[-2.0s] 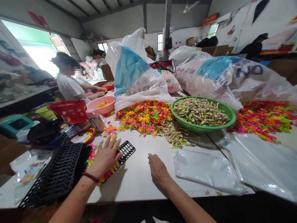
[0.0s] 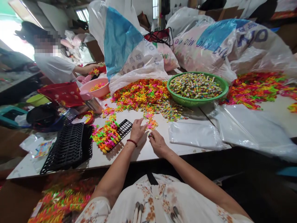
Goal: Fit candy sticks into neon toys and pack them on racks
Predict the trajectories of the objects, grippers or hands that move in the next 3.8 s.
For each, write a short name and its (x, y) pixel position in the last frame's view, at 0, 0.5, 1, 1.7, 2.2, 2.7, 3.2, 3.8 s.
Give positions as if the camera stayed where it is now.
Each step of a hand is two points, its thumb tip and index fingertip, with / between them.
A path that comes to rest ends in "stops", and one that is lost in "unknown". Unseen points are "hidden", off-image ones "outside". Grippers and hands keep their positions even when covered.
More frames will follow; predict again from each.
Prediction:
bunch of pink and yellow plastic toys: (145, 123) (142, 122) (143, 134) (147, 137) stops
handful of striped candy sticks: (150, 134) (151, 140) (156, 135) (155, 137) (151, 141) stops
left hand: (146, 125)/(145, 120) (145, 124)/(143, 123) (146, 136)/(146, 129) (151, 137)/(149, 140) (144, 133)/(145, 138) (143, 134)/(144, 139) (144, 136)/(145, 140) (144, 137)/(145, 140)
right hand: (151, 136)/(150, 137) (153, 141)/(150, 141) (153, 136)/(153, 138) (151, 139)/(152, 139) (150, 141)/(148, 143) (150, 142)/(149, 140) stops

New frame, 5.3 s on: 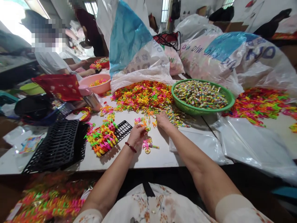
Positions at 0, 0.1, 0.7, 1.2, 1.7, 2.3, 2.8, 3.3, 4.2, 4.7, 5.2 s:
bunch of orange, yellow and green plastic toys: (143, 125) (143, 126) (149, 140) (148, 144) (147, 147) (149, 148) (148, 146) (149, 139) (149, 139) hidden hidden
bunch of pink and orange plastic toys: hidden hidden (139, 121) (139, 121) (139, 121) (139, 121) (139, 121) (140, 119) (141, 127) (146, 133) (152, 140)
left hand: (147, 126)/(144, 127) (146, 128)/(143, 128) (149, 142)/(148, 140) (148, 142)/(143, 137) (147, 138)/(144, 142) (149, 139)/(147, 143) (151, 138)/(148, 143) (145, 124)/(146, 126) (144, 124)/(140, 125) unknown
right hand: (155, 118)/(154, 118) (156, 117)/(154, 117) (155, 145)/(152, 143) (154, 149)/(152, 141) (152, 148)/(151, 146) (152, 151)/(151, 148) (149, 152)/(145, 150) (173, 125)/(172, 125) (154, 134)/(153, 135) unknown

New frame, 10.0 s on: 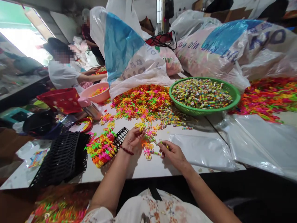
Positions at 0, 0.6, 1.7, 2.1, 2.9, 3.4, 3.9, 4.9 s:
bunch of yellow plastic toys: hidden (136, 126) (150, 151) (145, 154) (143, 152) (146, 156) (147, 156) (161, 145)
right hand: (159, 144)/(158, 147) (159, 150)/(159, 154) (158, 151)/(158, 145) (152, 156)/(154, 154) (155, 152)/(155, 153) (152, 156)/(152, 154) (152, 159)/(150, 155) (165, 148)/(163, 143)

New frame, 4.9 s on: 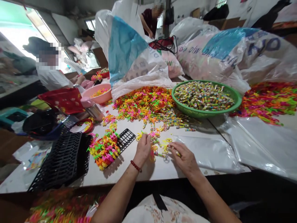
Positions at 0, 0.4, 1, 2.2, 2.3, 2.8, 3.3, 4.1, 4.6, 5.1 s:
bunch of yellow plastic toys: (166, 146) (166, 137) stops
bunch of pink, orange and yellow plastic toys: hidden hidden (143, 129) (144, 152) (145, 152) (152, 158) (152, 157) (143, 162) (142, 165) (134, 168)
left hand: (150, 136)/(151, 140) (147, 119)/(145, 118) (143, 129)/(142, 129) (141, 142)/(146, 140) (141, 143)/(145, 140) (153, 157)/(156, 145) (141, 147)/(148, 149) (140, 149)/(142, 155) (142, 151)/(143, 156) (134, 153)/(136, 159)
right hand: (170, 150)/(168, 144) (160, 143)/(158, 142) (161, 140)/(162, 141) (154, 148)/(153, 149) (152, 152)/(154, 153) (147, 166)/(148, 168) (152, 159)/(151, 155) (150, 159)/(152, 157) (150, 162)/(149, 159) (141, 169)/(137, 166)

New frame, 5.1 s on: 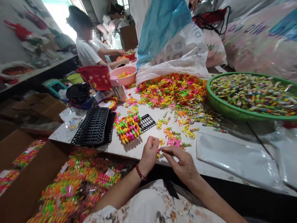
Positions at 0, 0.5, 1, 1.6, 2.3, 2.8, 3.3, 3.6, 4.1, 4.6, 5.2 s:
bunch of pink, orange and yellow plastic toys: (160, 151) (153, 135) (144, 137) (146, 132) (140, 136) (138, 135) hidden hidden hidden hidden hidden
bunch of orange candy-filled toys: hidden (168, 132) (168, 132) (168, 132) (168, 132) (168, 132) (168, 131) (145, 132) (141, 132) (141, 135) (142, 132)
left hand: (158, 138)/(158, 144) (140, 130)/(142, 124) (136, 136)/(140, 129) (135, 137)/(139, 128) (136, 137)/(141, 127) (137, 141)/(142, 127) (139, 138)/(143, 130) (138, 139)/(141, 124) (139, 140)/(141, 124) (141, 139)/(144, 127) (141, 140)/(144, 125)
right hand: (165, 153)/(161, 150) (150, 141)/(152, 143) (146, 141)/(148, 141) (141, 136)/(142, 135) (139, 139)/(137, 136) (148, 136)/(145, 132) (172, 132)/(171, 133) (144, 133)/(144, 134) (142, 135)/(140, 136) (141, 134)/(140, 136) (187, 142)/(183, 140)

